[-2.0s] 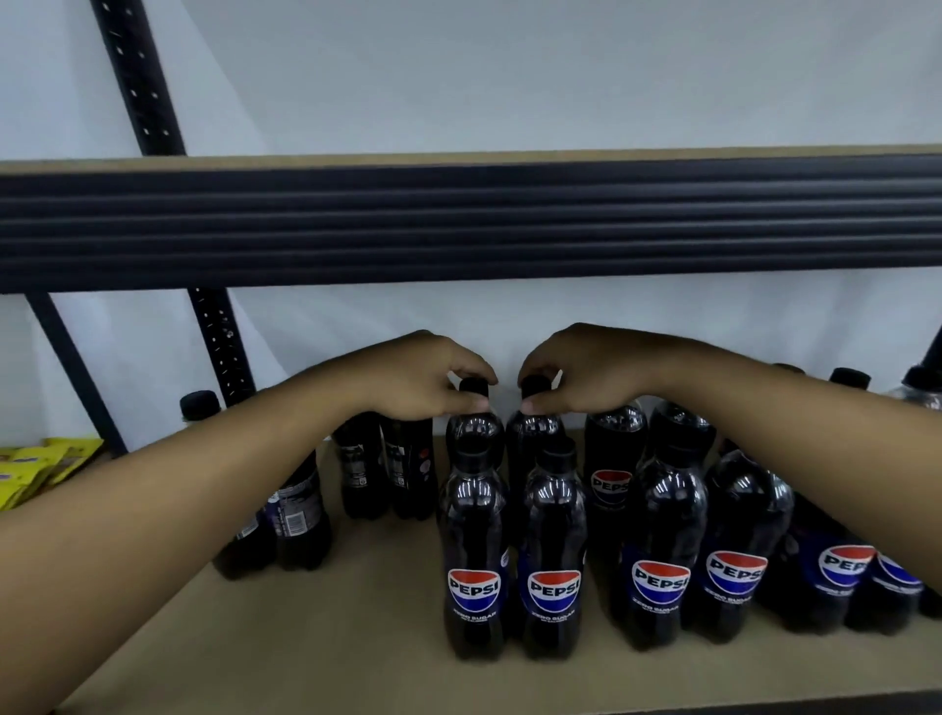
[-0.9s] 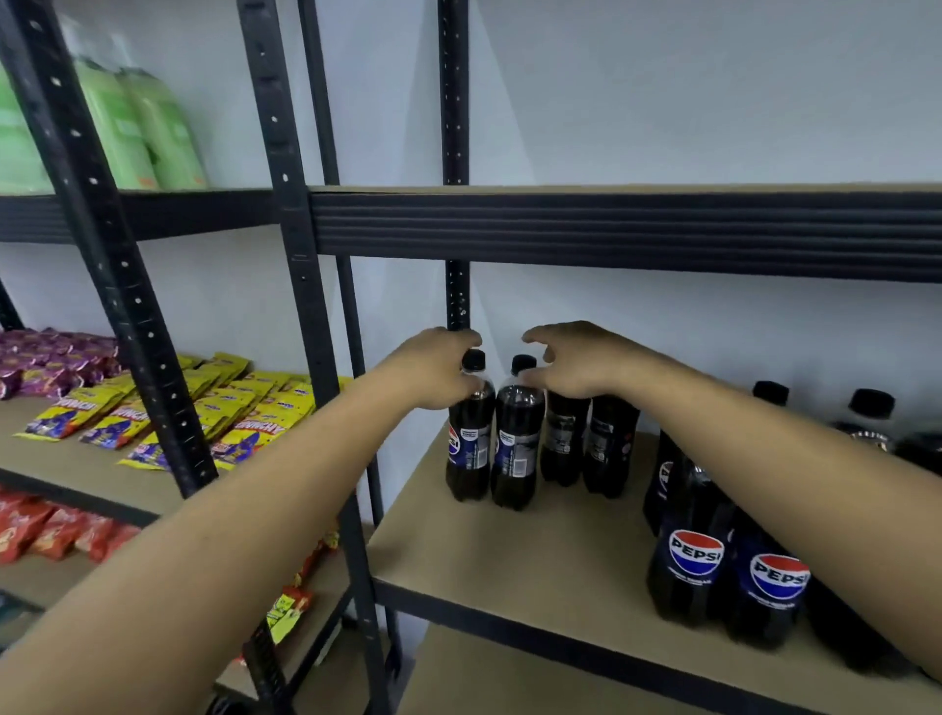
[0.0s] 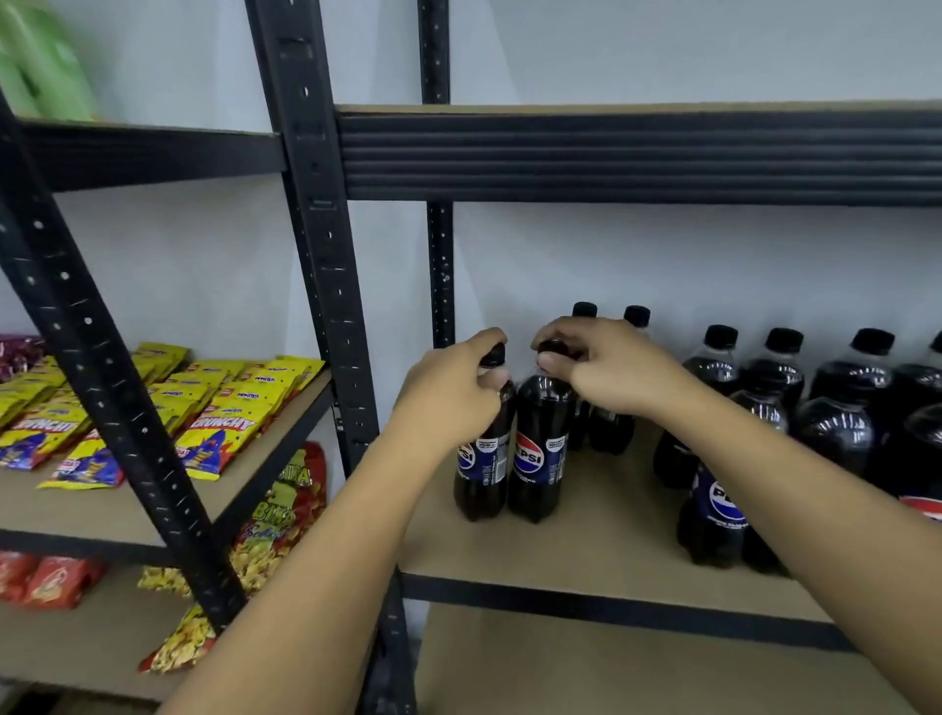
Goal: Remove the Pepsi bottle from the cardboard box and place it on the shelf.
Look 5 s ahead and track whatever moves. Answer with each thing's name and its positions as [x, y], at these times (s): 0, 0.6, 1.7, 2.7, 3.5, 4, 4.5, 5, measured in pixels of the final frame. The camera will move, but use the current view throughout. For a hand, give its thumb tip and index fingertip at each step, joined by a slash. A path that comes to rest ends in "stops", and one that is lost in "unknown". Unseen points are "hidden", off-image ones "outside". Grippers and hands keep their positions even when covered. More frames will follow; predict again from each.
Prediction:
Pepsi bottle: [483, 442] [482, 449] [463, 453] stops
Pepsi bottle: [542, 438] [546, 447] [525, 450] [526, 463] stops
Pepsi bottle: [580, 383] [580, 383] [580, 383] [580, 383] [580, 383] [584, 377] [539, 381] [497, 378]
Pepsi bottle: [618, 398] [618, 398] [618, 398] [618, 398] [618, 398] [627, 382] [577, 392] [548, 400]
left hand: [496, 367]/[505, 329] [490, 520]/[477, 447] [472, 531]/[441, 467] [469, 502]/[464, 433] [600, 320]/[592, 284] [597, 324]/[579, 315] [541, 330]/[542, 320] [487, 334]/[508, 321]
right hand: [541, 353]/[531, 344] [534, 489]/[538, 449] [529, 550]/[532, 489] [586, 490]/[578, 433] [648, 323]/[644, 278] [622, 335]/[635, 325] [569, 341]/[576, 333] [535, 350]/[563, 334]

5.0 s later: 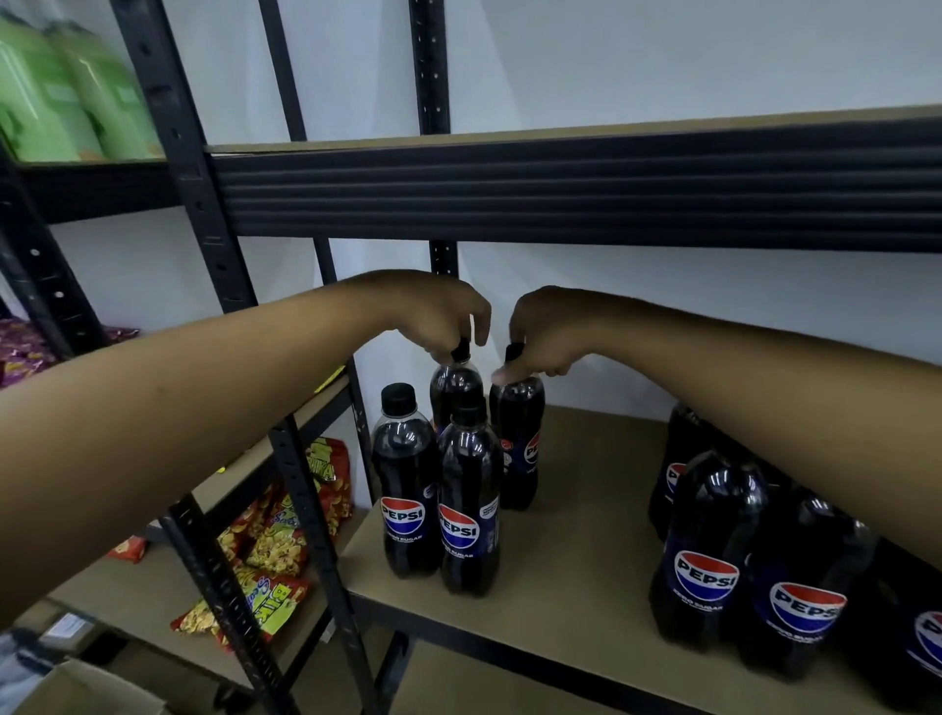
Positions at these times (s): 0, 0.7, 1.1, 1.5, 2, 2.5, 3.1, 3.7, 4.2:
Pepsi bottle: [517, 432] [507, 432] [504, 431] [493, 407] [501, 428] stops
Pepsi bottle: [706, 548] [706, 548] [706, 548] [706, 548] [706, 548] [706, 548] [715, 558] [616, 540] [592, 534]
Pepsi bottle: [807, 582] [807, 582] [807, 582] [807, 582] [807, 582] [807, 582] [814, 582] [701, 556] [671, 546]
left hand: [450, 359]/[477, 346] [460, 363]/[469, 347] [458, 358]/[460, 353] [439, 353]/[439, 349] [453, 357]/[453, 337] [595, 402]/[617, 363] [774, 488]/[765, 455] [656, 465]/[656, 436] [633, 461]/[638, 436]
right hand: [496, 380]/[535, 363] [487, 366]/[540, 368] [485, 360]/[526, 372] [473, 358]/[510, 364] [474, 357]/[499, 334] [681, 412]/[671, 374] [813, 485]/[817, 433] [697, 460]/[702, 439] [666, 455]/[682, 438]

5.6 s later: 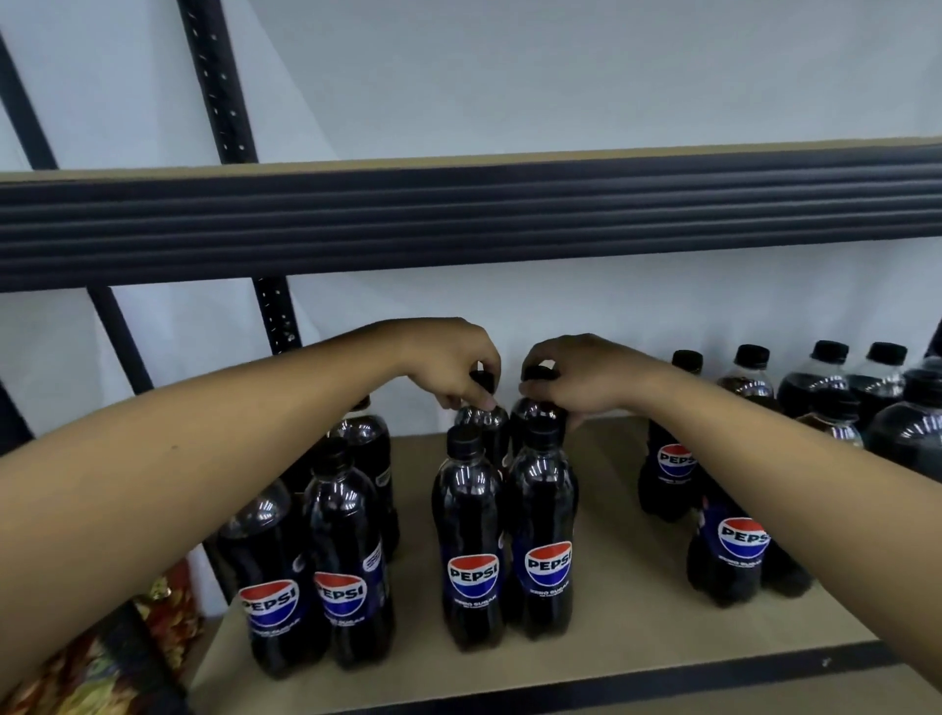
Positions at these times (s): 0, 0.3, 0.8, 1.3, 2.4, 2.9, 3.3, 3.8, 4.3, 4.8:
Pepsi bottle: [480, 427] [460, 428] [469, 415] stops
Pepsi bottle: [537, 420] [516, 426] [518, 412] stops
Pepsi bottle: [736, 531] [736, 531] [736, 531] [736, 531] [747, 506] [689, 519] [669, 521] [677, 520] [685, 518] [685, 518]
Pepsi bottle: [810, 494] [810, 494] [810, 494] [810, 494] [814, 497] [746, 505] [718, 509] [714, 510] [711, 521] [711, 521]
Pepsi bottle: [673, 442] [673, 442] [673, 442] [673, 442] [673, 442] [673, 442] [673, 442] [673, 442] [673, 442] [701, 401]
Pepsi bottle: [746, 383] [746, 383] [746, 383] [746, 383] [746, 383] [746, 383] [746, 383] [746, 383] [746, 383] [746, 432]
left hand: [495, 404]/[490, 396] [475, 409]/[470, 399] [504, 383]/[514, 356] [673, 409]/[682, 374] [793, 463]/[767, 404] [733, 466]/[693, 398] [705, 471]/[661, 404] [711, 473]/[666, 405] [751, 409]/[710, 353] [729, 379]/[705, 337]
right hand: [519, 382]/[525, 381] [496, 388]/[499, 383] [553, 362]/[537, 340] [759, 423]/[721, 378] [819, 443]/[799, 382] [762, 454]/[735, 386] [739, 459]/[715, 393] [746, 465]/[711, 391] [795, 379]/[753, 338] [737, 356]/[724, 345]

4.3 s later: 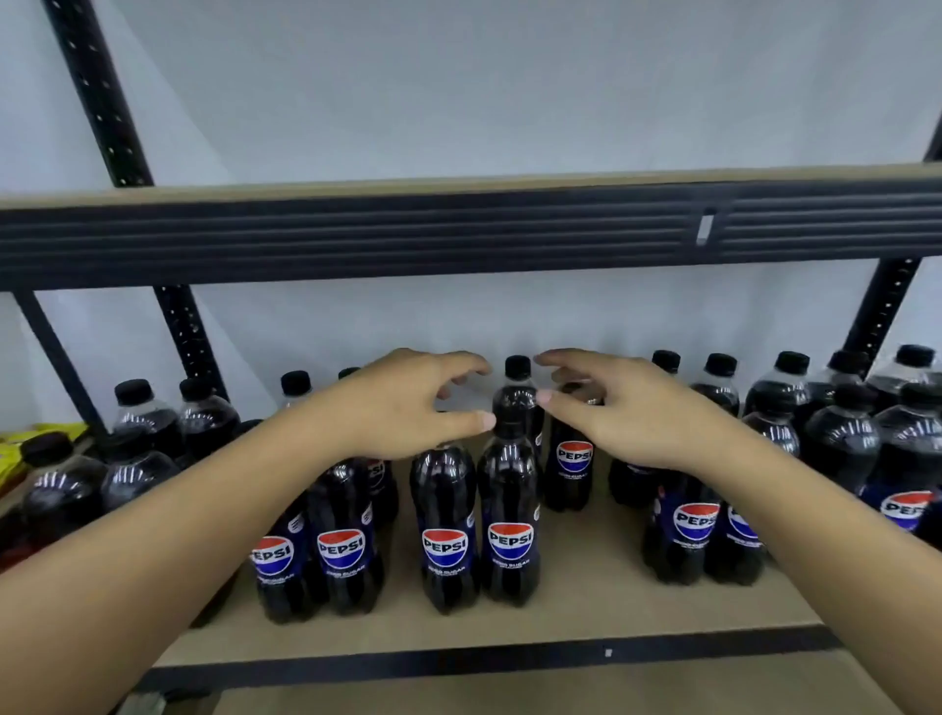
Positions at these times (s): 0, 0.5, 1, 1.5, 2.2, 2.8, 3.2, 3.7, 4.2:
Pepsi bottle: [517, 405] [519, 404] [475, 413] [442, 411] [451, 396] stops
Pepsi bottle: [571, 447] [573, 434] [529, 418] [494, 410] [499, 400] stops
Pepsi bottle: [684, 509] [684, 509] [684, 509] [684, 509] [684, 509] [684, 509] [703, 503] [694, 494] [673, 501]
Pepsi bottle: [746, 509] [746, 509] [746, 509] [746, 509] [746, 509] [746, 509] [771, 502] [751, 491] [730, 494]
left hand: [495, 416]/[496, 361] [541, 385]/[541, 343] [488, 391]/[484, 380] [455, 396]/[452, 384] [494, 380]/[496, 354] [629, 436]/[642, 389] [739, 441]/[749, 389] [747, 435]/[736, 413] [724, 437]/[712, 415]
right hand: [539, 390]/[530, 349] [558, 363]/[564, 351] [511, 364]/[514, 370] [474, 371]/[478, 373] [542, 369]/[522, 347] [715, 446]/[697, 387] [828, 453]/[827, 399] [764, 420]/[751, 385] [745, 422]/[731, 403]

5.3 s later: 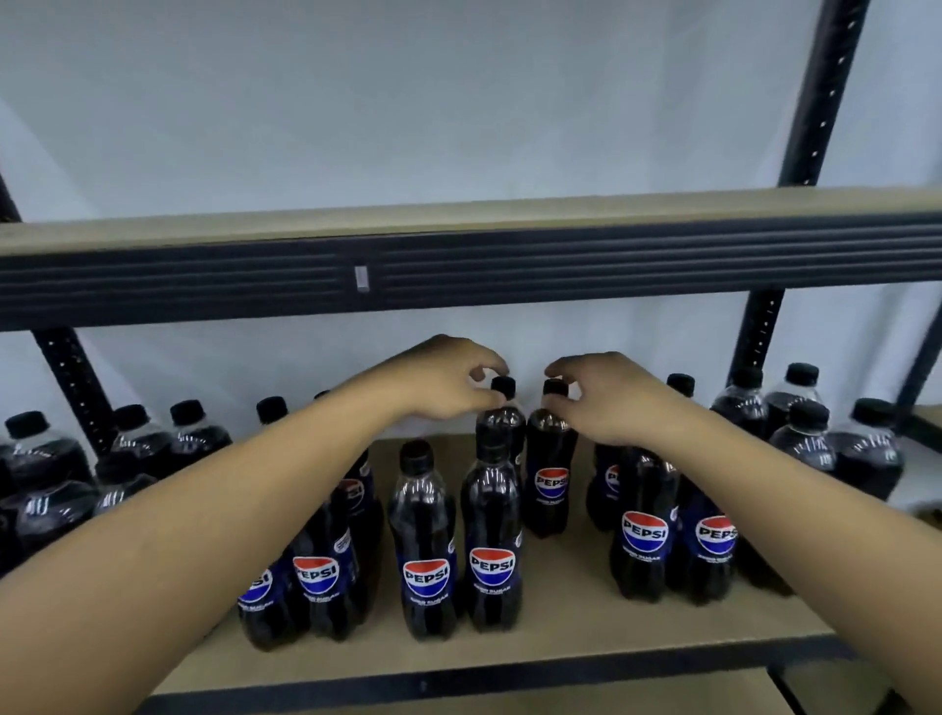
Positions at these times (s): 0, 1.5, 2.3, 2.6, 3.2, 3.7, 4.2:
Pepsi bottle: [502, 425] [422, 434] stops
Pepsi bottle: [549, 460] [475, 435] [481, 425] stops
left hand: [507, 396]/[511, 368] [437, 410]/[437, 401] [441, 392]/[451, 366] [489, 414]/[505, 391] [582, 474]/[602, 437] [426, 518]/[437, 453] [429, 498]/[445, 438]
right hand: [541, 394]/[545, 365] [459, 398]/[461, 392] [500, 379]/[485, 364] [556, 422]/[542, 381] [617, 500]/[620, 438] [472, 493]/[480, 412] [472, 482]/[472, 421]

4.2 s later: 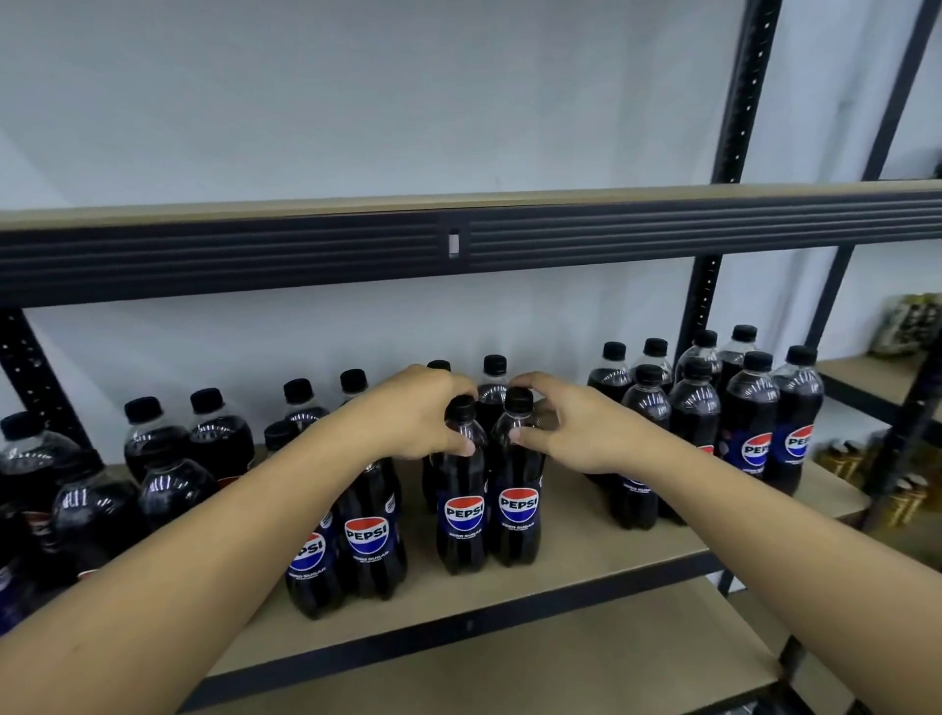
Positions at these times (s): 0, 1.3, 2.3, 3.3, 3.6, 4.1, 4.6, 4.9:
Pepsi bottle: [462, 488] [757, 425] stops
Pepsi bottle: [517, 481] [551, 479] stops
Pepsi bottle: [639, 450] [638, 452] [604, 465] [594, 469] stops
Pepsi bottle: [692, 427] [689, 444] [655, 454] [646, 459] stops
Pepsi bottle: [609, 383] [609, 383] [609, 383] [609, 383] [683, 361] [628, 372] [599, 377] [595, 379]
Pepsi bottle: [653, 361] [653, 361] [653, 361] [653, 361] [659, 406] [629, 378] [607, 384] [608, 384]
left hand: [477, 449]/[479, 399] [660, 397]/[649, 370] [629, 405]/[612, 397] [652, 350]/[634, 325] [633, 363]/[626, 350] [595, 367]/[590, 358] [579, 368]/[575, 358] [583, 369]/[577, 359]
right hand: [512, 432]/[503, 382] [676, 383]/[660, 368] [646, 395]/[631, 375] [662, 347]/[648, 319] [644, 352]/[636, 344] [616, 353]/[609, 352] [597, 354]/[587, 350] [597, 356]/[588, 350]

